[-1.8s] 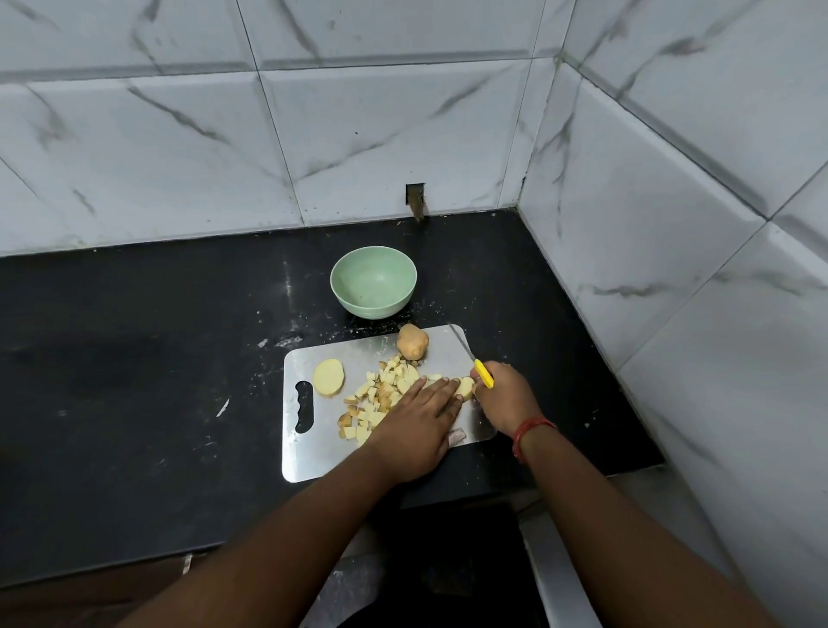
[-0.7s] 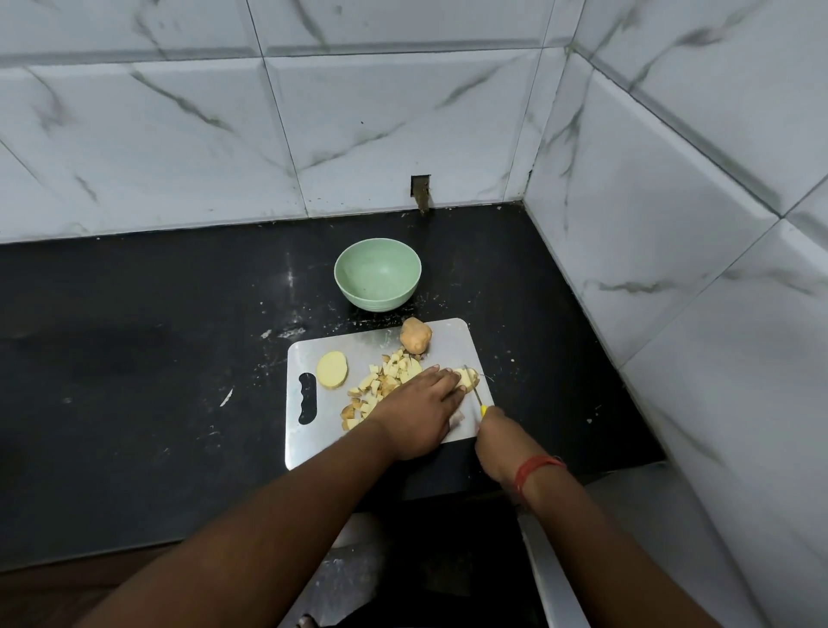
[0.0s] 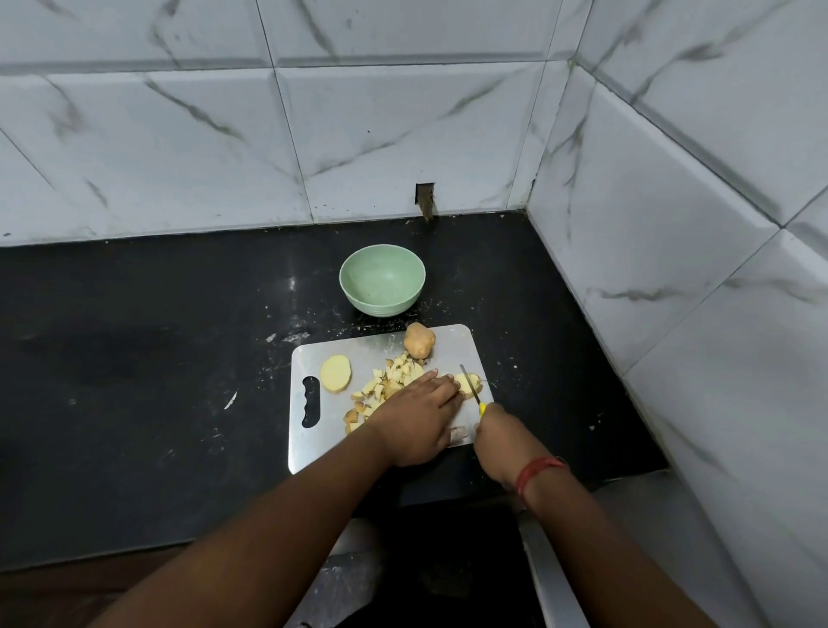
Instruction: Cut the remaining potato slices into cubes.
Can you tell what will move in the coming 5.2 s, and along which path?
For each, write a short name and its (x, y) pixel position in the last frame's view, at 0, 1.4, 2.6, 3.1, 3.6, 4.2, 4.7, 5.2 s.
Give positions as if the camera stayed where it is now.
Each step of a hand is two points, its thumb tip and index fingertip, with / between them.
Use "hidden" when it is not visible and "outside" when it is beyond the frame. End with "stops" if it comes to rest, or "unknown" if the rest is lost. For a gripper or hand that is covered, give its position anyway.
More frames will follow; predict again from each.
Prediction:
yellow-handled knife: (477, 398) (468, 405) (506, 374) (489, 358) (535, 344) (449, 364) (434, 362) (456, 362)
bunch of potato strips: (467, 383) (466, 386) (467, 388) (467, 388) (467, 388) (436, 388) hidden hidden
pile of potato cubes: (384, 388) (384, 388) (384, 388) (415, 389) (396, 383) (408, 400) (393, 397) (388, 393)
left hand: (461, 424)/(462, 383) (454, 423)/(456, 385) (447, 422)/(444, 389) (415, 423)/(412, 394) (435, 416)/(431, 390) (389, 419)/(376, 380) (381, 411)/(367, 368) (362, 387)/(355, 363)
right hand: (486, 434)/(489, 420) (471, 435)/(475, 430) (505, 396)/(499, 397) (497, 376)/(499, 379) (528, 368)/(530, 373) (450, 385)/(448, 363) (428, 382)/(432, 359) (446, 381)/(444, 362)

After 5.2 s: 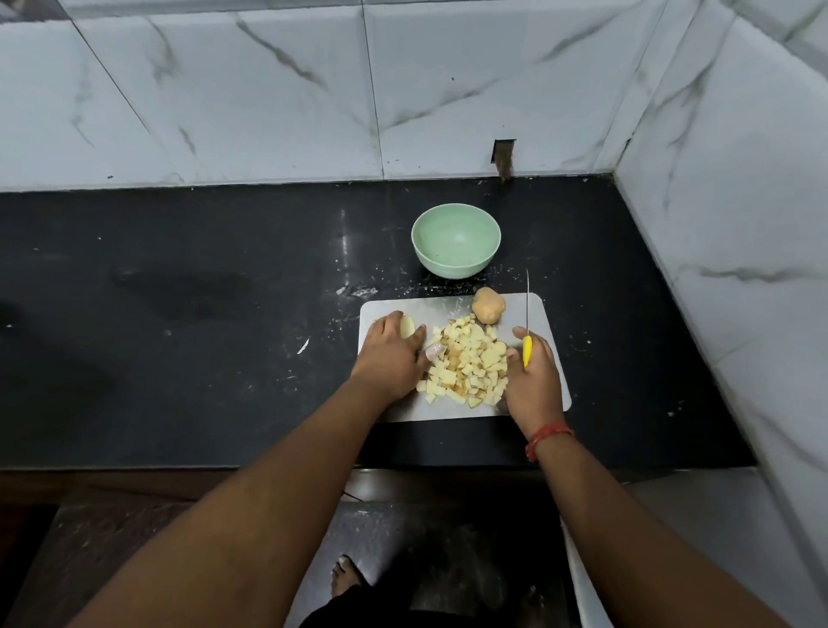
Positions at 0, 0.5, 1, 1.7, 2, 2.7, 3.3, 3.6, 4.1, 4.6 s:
yellow-handled knife: (528, 330) (544, 345) (568, 341) (560, 329) (567, 345) (546, 351) (569, 413) (561, 369) (542, 359) (561, 407)
round potato slice: (406, 328) (445, 335) (489, 344) (533, 351) stops
left hand: (428, 347)/(420, 322) (408, 336)/(408, 324) (498, 334)/(492, 328) (523, 399)/(527, 367) (525, 394)/(533, 360) (516, 390)/(525, 366) (523, 390)/(525, 365) (527, 395)/(519, 363) stops
right hand: (515, 348)/(514, 330) (536, 366)/(529, 347) (543, 358)/(534, 349) (552, 358)/(549, 351) (566, 367)/(569, 363) (549, 384)/(553, 374) (584, 453)/(579, 444) (567, 407)/(572, 394) (542, 392)/(546, 380) (573, 444)/(570, 435)

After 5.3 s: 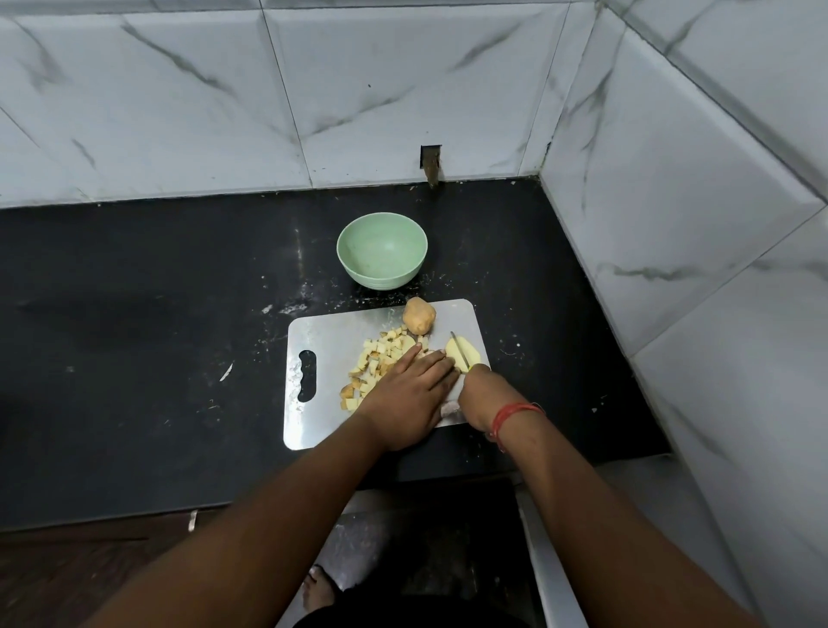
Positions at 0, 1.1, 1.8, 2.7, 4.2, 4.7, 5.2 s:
yellow-handled knife: (466, 361) (483, 380) (465, 375) (498, 398) (506, 351) (494, 395) (487, 393)
round potato slice: (463, 354) (465, 352) (466, 353) (469, 349) (461, 334) stops
left hand: (447, 401)/(453, 369) (456, 399)/(451, 361) (453, 397)/(449, 360) (466, 398)/(456, 363) (465, 413)/(453, 373) (472, 409)/(456, 367) (469, 406)/(459, 364)
right hand: (471, 394)/(480, 378) (494, 412)/(493, 402) (476, 411)/(480, 393) (512, 428)/(509, 418) (504, 370)/(500, 364) (500, 422)/(501, 418) (496, 426)/(499, 410)

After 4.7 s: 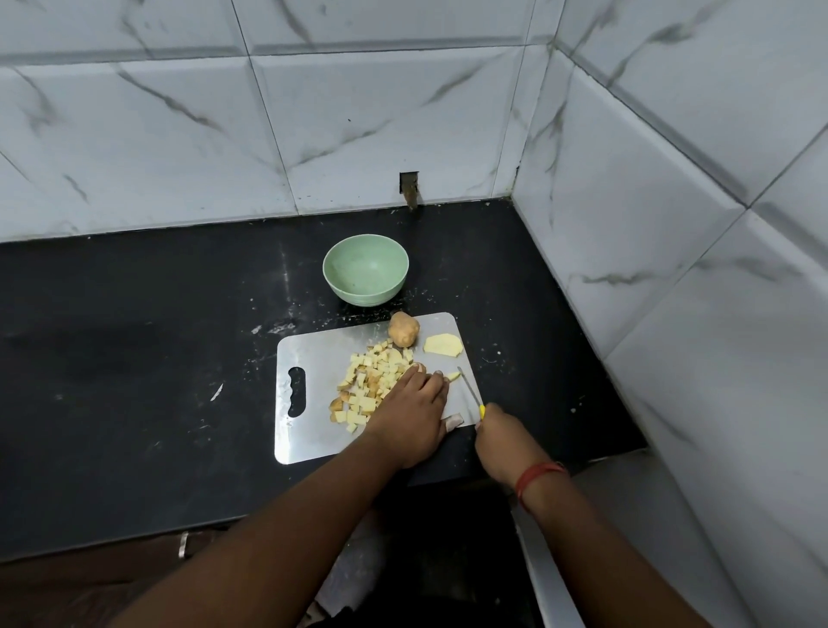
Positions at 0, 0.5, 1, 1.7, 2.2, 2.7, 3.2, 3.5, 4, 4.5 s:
yellow-handled knife: (477, 400) (471, 399) (473, 404) (468, 405) (475, 407) (465, 404) (464, 403) (459, 403) (502, 384) (498, 384)
left hand: (457, 415)/(441, 376) (454, 412)/(444, 373) (455, 413)/(442, 374) (452, 415)/(435, 381) (450, 409)/(437, 374) (450, 407)/(431, 375) (448, 406)/(430, 374) (448, 406)/(430, 374) (471, 407)/(465, 373) (462, 384)/(445, 349)
right hand: (484, 426)/(486, 423) (481, 430)/(483, 415) (482, 434)/(487, 415) (480, 431)/(480, 422) (483, 430)/(482, 425) (474, 429)/(475, 423) (475, 429)/(473, 425) (474, 430)/(470, 426) (491, 404)/(492, 416) (490, 402)/(495, 417)

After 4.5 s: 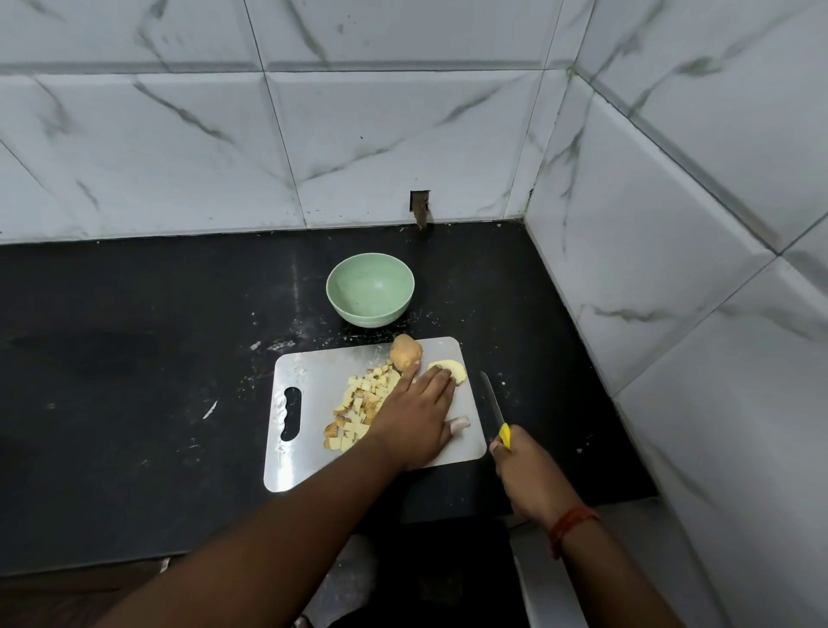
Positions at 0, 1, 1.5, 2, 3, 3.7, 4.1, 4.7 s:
yellow-handled knife: (501, 420) (502, 433) (502, 434) (501, 433) (488, 430) (482, 442) (471, 430) (474, 438)
left hand: (463, 417)/(447, 376) (472, 420)/(450, 388) (472, 420)/(456, 381) (462, 449)/(445, 409) (452, 438)/(440, 391) (451, 429)/(439, 394) stops
right hand: (491, 439)/(496, 455) (495, 453)/(499, 467) (494, 456)/(500, 470) (494, 455)/(500, 469) (485, 449)/(489, 458) (485, 468)/(487, 463) (480, 460)/(478, 454) (482, 466)/(479, 465)

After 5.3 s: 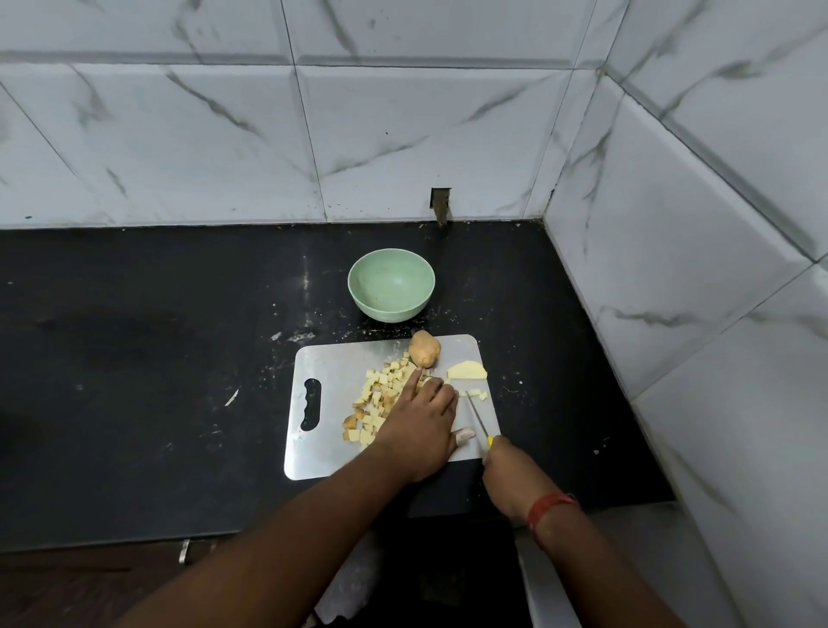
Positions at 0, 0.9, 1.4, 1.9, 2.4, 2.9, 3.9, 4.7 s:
yellow-handled knife: (486, 434) (492, 449) (541, 425) (519, 412) (512, 411) (509, 420) (508, 427) (498, 422)
left hand: (469, 430)/(450, 392) (469, 425)/(450, 392) (495, 437)/(484, 388) (449, 417)/(435, 391) (462, 424)/(457, 381) (475, 411)/(465, 369) (459, 428)/(448, 395) (452, 432)/(446, 397)
right hand: (493, 462)/(493, 455) (493, 473)/(495, 476) (530, 445)/(536, 463) (510, 432)/(516, 449) (504, 431)/(510, 444) (500, 440)/(510, 453) (501, 442)/(507, 452) (504, 446)/(504, 442)

